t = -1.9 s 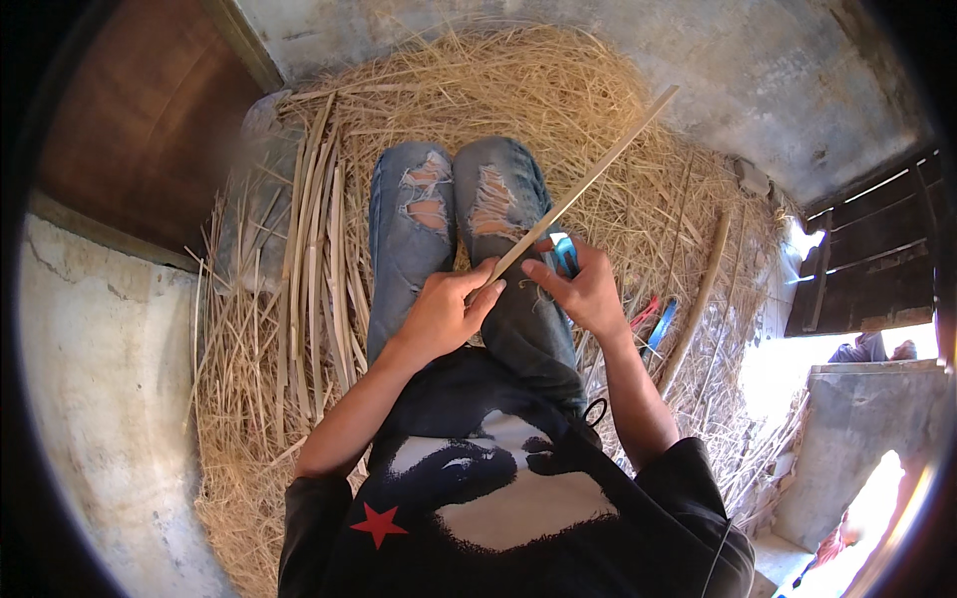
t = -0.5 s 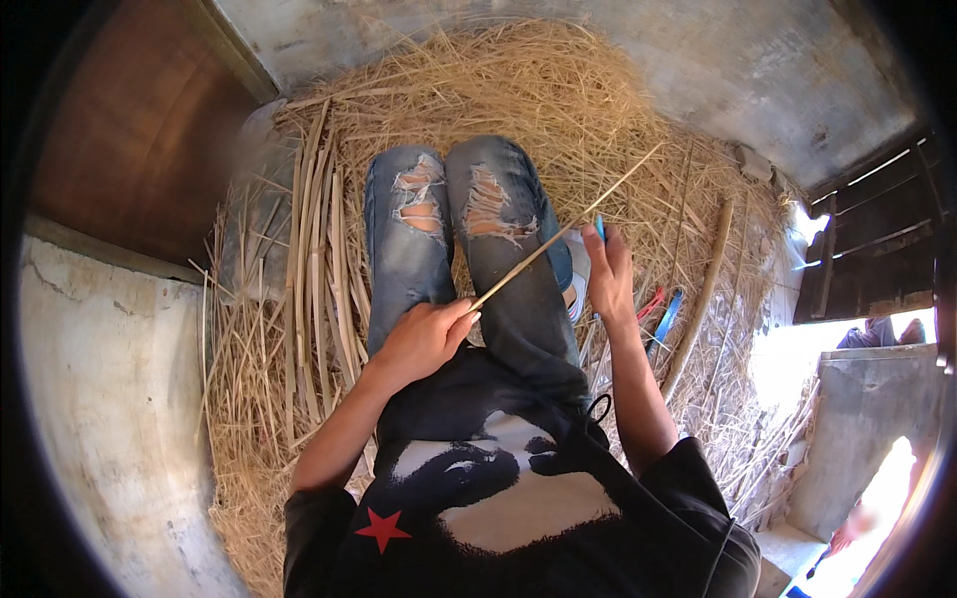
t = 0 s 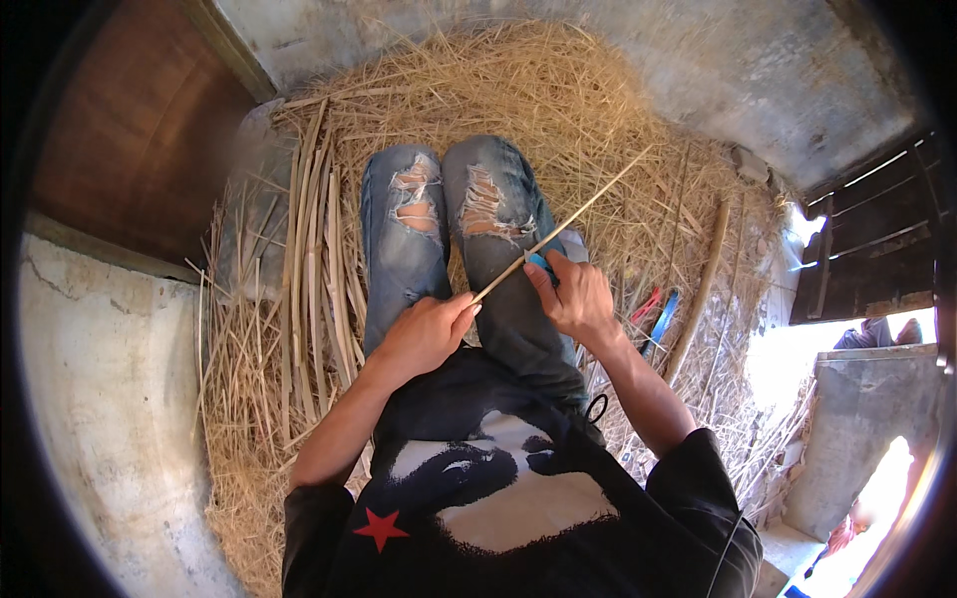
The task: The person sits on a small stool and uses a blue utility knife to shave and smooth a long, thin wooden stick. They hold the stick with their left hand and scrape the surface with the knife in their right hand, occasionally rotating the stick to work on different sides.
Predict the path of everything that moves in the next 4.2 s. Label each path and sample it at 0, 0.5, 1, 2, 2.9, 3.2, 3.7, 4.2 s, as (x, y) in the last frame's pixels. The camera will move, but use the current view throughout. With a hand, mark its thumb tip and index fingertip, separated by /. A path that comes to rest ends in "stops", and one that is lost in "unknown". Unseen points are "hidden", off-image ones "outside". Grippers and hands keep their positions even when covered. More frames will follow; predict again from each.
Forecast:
long thin wooden stick: (476, 300) (464, 309) (444, 317) (428, 324) (462, 305) (471, 298) (478, 292) (480, 293)
blue utility knife: (543, 266) (595, 232) (538, 268) (631, 210) (568, 242) (546, 256) (570, 232) (590, 243)
left hand: (473, 310)/(466, 309) (459, 322)/(456, 324) (427, 338)/(425, 332) (401, 351)/(401, 335) (452, 321)/(448, 309) (468, 308)/(464, 296) (483, 301)/(475, 291) (478, 306)/(473, 291)
right hand: (535, 267)/(555, 269) (576, 243)/(578, 232) (554, 261)/(555, 246) (631, 202)/(628, 213) (564, 244)/(558, 243) (553, 246)/(554, 248) (567, 233)/(566, 238) (574, 230)/(578, 251)

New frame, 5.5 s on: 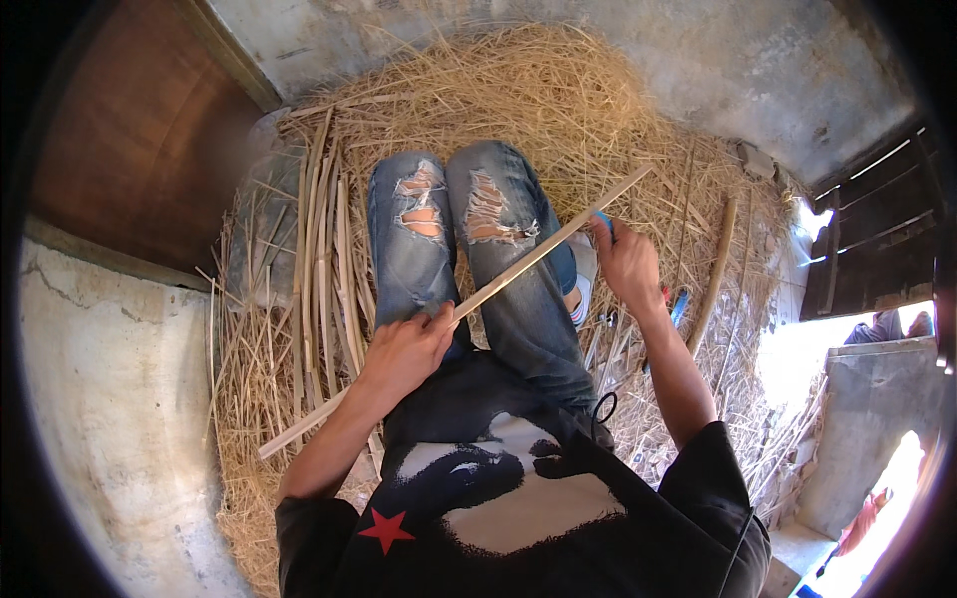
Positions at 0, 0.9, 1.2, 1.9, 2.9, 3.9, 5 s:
long thin wooden stick: (459, 312) (451, 318) (423, 318) (431, 314) (431, 312) (406, 319) (440, 303)
blue utility knife: (607, 227) (552, 264) (639, 201) (549, 265) (544, 261) hidden (580, 219)
left hand: (451, 333)/(450, 306) (426, 351)/(429, 319) (380, 358)/(384, 327) (383, 355)/(390, 322) (386, 353)/(395, 319) (344, 366)/(351, 337) (406, 338)/(416, 303)
right hand: (583, 233)/(600, 246) (552, 257)/(572, 261) (624, 196)/(635, 221) (543, 263)/(565, 269) (541, 251)/(561, 262) (648, 193)/(641, 223) (570, 217)/(570, 241)

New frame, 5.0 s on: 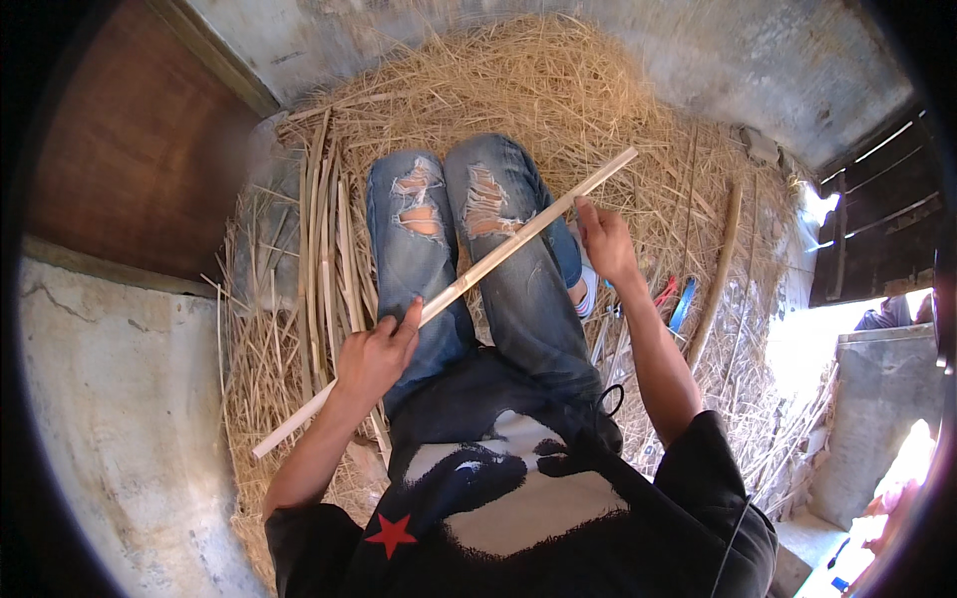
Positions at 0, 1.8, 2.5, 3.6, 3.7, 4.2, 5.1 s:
long thin wooden stick: (444, 300) (465, 288) (440, 206) (407, 91) (402, 93) (411, 110) (475, 103)
blue utility knife: (583, 211) (568, 220) (575, 162) (454, 48) (443, 67) (449, 56) (529, 40)
left hand: (411, 337)/(419, 302) (447, 314)/(453, 278) (438, 248)/(424, 221) (410, 108)/(416, 86) (404, 110)/(413, 89) (404, 133)/(426, 112) (440, 137)/(465, 129)
right hand: (572, 209)/(574, 234) (559, 223)/(563, 241) (545, 166)/(548, 184) (441, 51)/(455, 59) (426, 69)/(443, 73) (430, 67)/(443, 76) (497, 34)/(511, 51)

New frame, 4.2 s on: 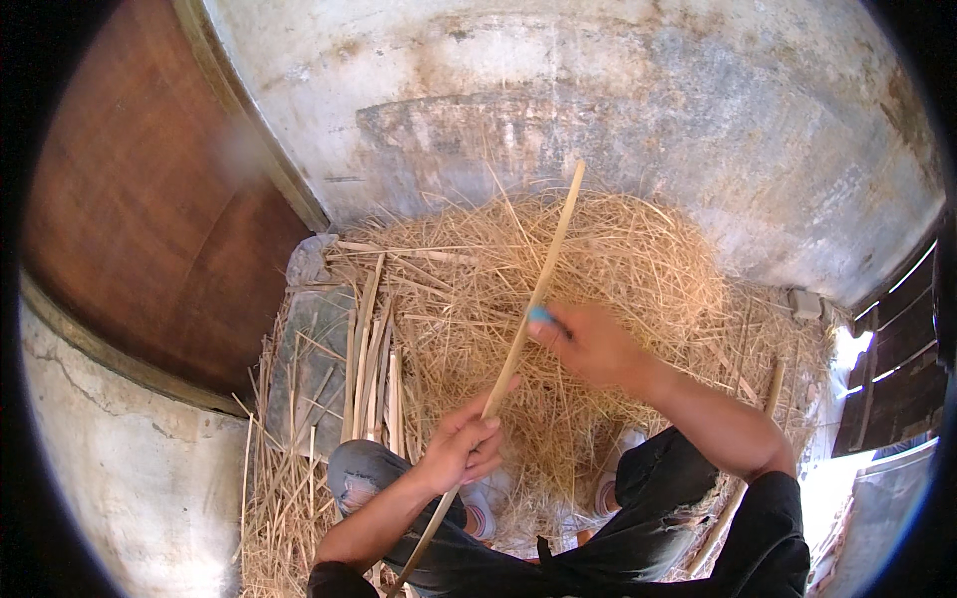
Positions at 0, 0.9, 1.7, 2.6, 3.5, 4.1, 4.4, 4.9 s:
long thin wooden stick: (501, 386) (573, 394) (530, 397) (526, 410) (546, 406) (537, 413) (526, 403) (539, 431)
blue utility knife: (549, 320) (644, 323) (588, 335) (619, 287) (633, 315) (632, 293) (547, 412) (714, 295)
left hand: (494, 422)/(515, 385) (537, 451)/(557, 415) (518, 418)/(544, 394) (514, 437)/(529, 403) (524, 431)/(548, 412) (514, 437)/(537, 414) (510, 432)/(525, 401) (528, 462)/(538, 420)
right hand: (528, 342)/(537, 338) (613, 320)/(619, 323) (584, 345)/(591, 348) (610, 300)/(620, 305) (599, 316)/(604, 331) (602, 313)/(614, 325) (541, 412)/(558, 401) (706, 252)/(688, 278)

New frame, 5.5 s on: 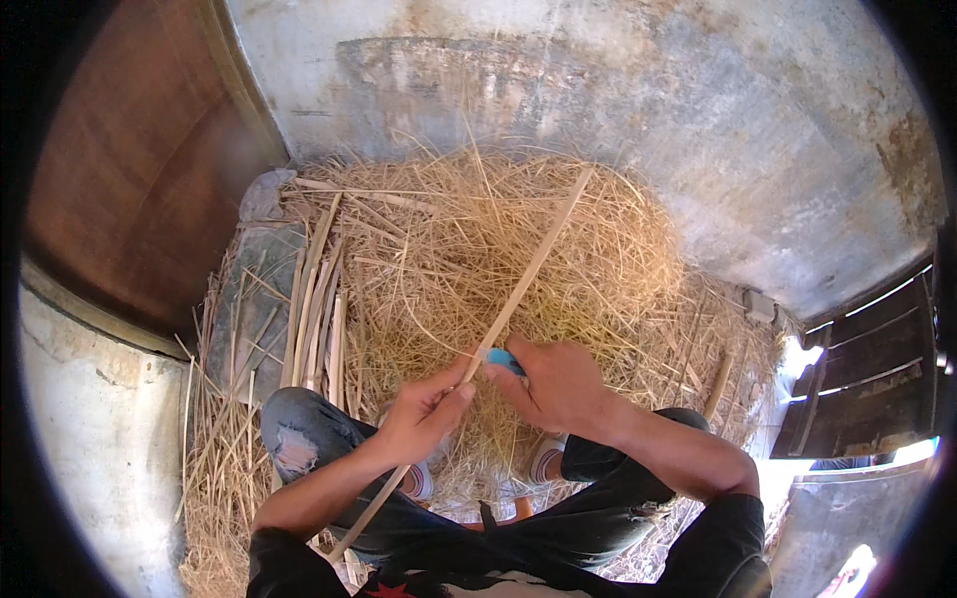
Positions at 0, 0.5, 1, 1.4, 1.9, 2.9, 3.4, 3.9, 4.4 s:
long thin wooden stick: (474, 365) (476, 372) (496, 394) (492, 395) (482, 382) (433, 347) (465, 364) (479, 387) (468, 380)
blue utility knife: (508, 363) (504, 371) (654, 229) (665, 253) (682, 245) (519, 353) (557, 303) (618, 266) (580, 267)
left hand: (469, 395)/(474, 349) (469, 404)/(473, 356) (487, 417)/(497, 370) (474, 426)/(486, 379) (471, 418)/(476, 367) (456, 371)/(446, 378) (464, 388)/(464, 344) (477, 409)/(482, 365) (466, 402)/(470, 362)
right hand: (501, 359)/(524, 351) (507, 354)/(516, 333) (655, 215)/(658, 246) (653, 249)/(649, 274) (669, 231)/(674, 249) (516, 371)/(528, 349) (557, 308)/(560, 308) (599, 258)/(608, 273) (564, 278)/(567, 278)

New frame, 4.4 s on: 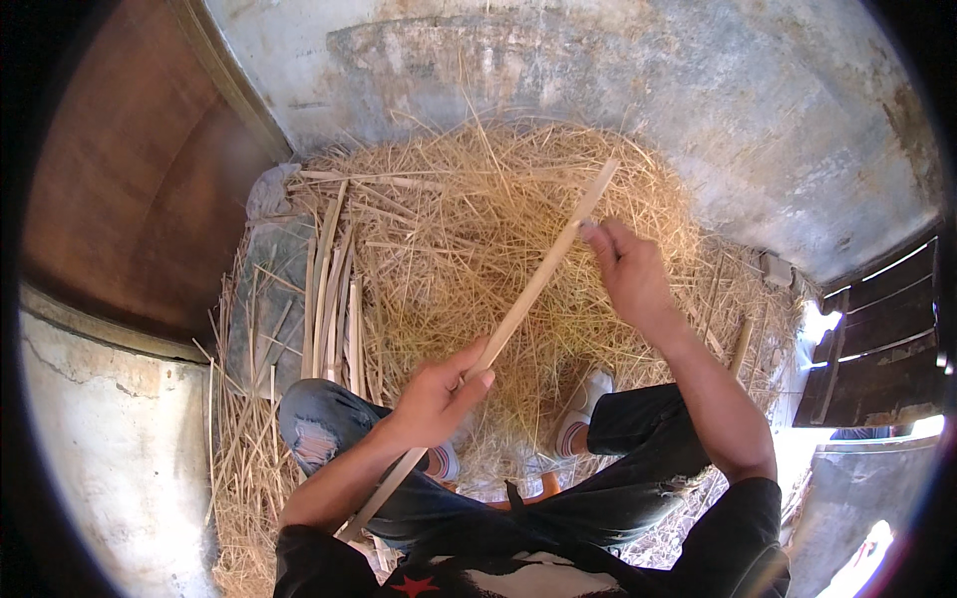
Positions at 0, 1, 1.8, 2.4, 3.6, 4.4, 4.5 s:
long thin wooden stick: (487, 357) (503, 348) (523, 341) (506, 343) (493, 331) stops
blue utility knife: (595, 235) (598, 269) (640, 225) (592, 256) (533, 308) (509, 339) (513, 331)
left hand: (486, 380)/(488, 338) (498, 377)/(505, 335) (511, 391)/(520, 348) (493, 395)/(504, 343) (488, 390)/(507, 330) (480, 393)/(502, 322) (481, 395)/(502, 324)
right hand: (579, 247)/(582, 247) (559, 253)/(568, 267) (624, 216)/(623, 235) (572, 264)/(586, 277) (524, 314)/(538, 312) (508, 334)/(525, 330) (506, 337)/(520, 330)

